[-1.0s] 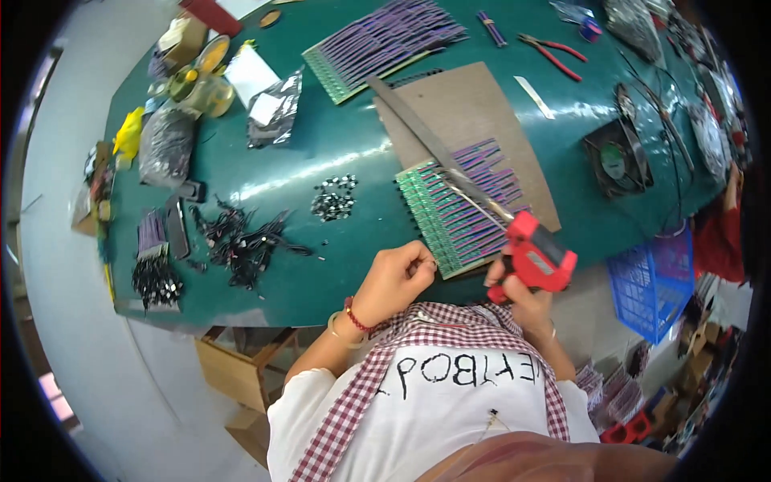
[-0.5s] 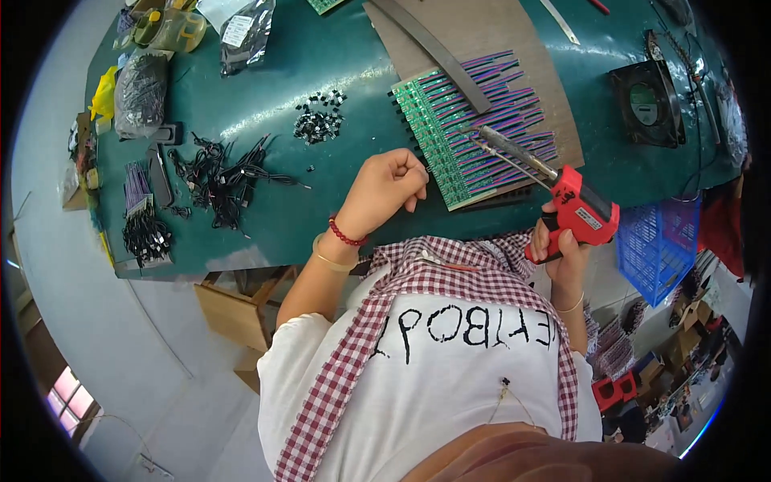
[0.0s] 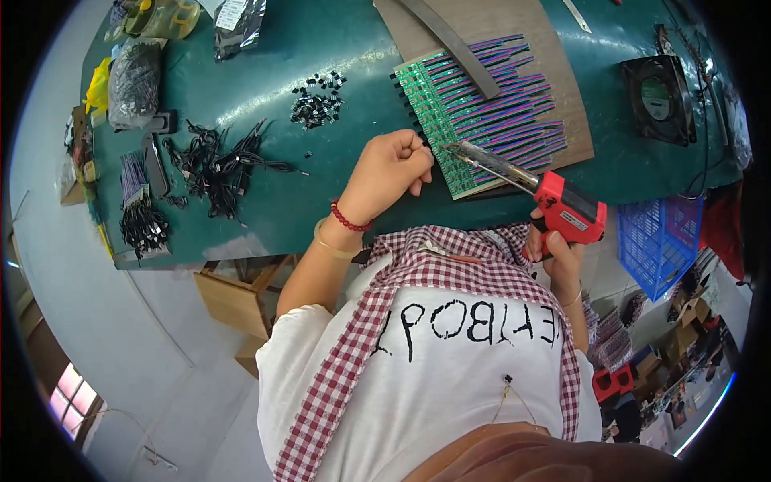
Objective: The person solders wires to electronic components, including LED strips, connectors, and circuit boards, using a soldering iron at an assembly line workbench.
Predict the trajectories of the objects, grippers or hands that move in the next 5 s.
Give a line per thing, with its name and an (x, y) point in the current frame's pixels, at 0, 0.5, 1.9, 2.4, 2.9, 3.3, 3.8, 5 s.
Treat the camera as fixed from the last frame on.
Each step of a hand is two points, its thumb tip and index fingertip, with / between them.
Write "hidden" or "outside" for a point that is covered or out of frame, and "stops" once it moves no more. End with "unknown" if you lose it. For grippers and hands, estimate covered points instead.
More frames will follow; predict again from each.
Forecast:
red soldering gun: (555, 201) (554, 200) (566, 209) (556, 211) (574, 209) (617, 199) (737, 189) (497, 166)
right hand: (554, 234)/(535, 210) (549, 234)/(534, 212) (558, 244)/(543, 216) (548, 246)/(536, 219) (565, 244)/(548, 215) (609, 234)/(588, 204) (726, 173)/(722, 160) (488, 215)/(501, 174)

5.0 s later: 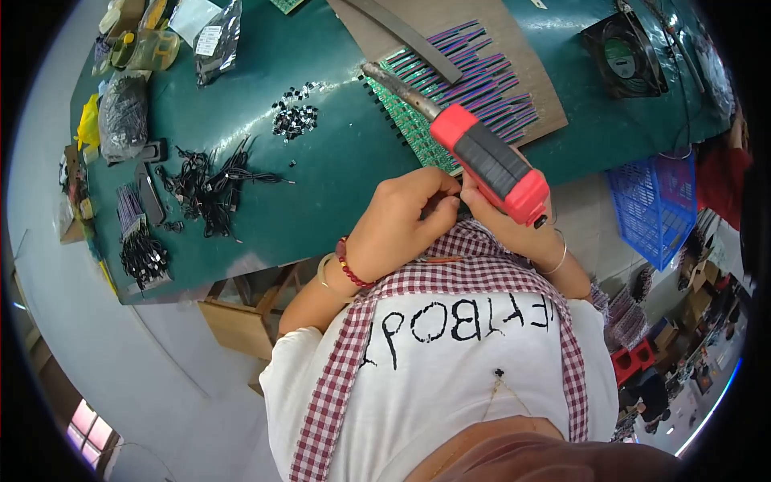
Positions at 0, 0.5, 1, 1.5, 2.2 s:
red soldering gun: (470, 147) (540, 167) (534, 188) (533, 191) (537, 196)
left hand: (453, 201)/(450, 194) (408, 157)/(408, 165) stops
right hand: (469, 196)/(475, 153) (535, 206)/(521, 180) (529, 221)/(519, 202) (529, 223)/(523, 216) (529, 227)/(520, 213)

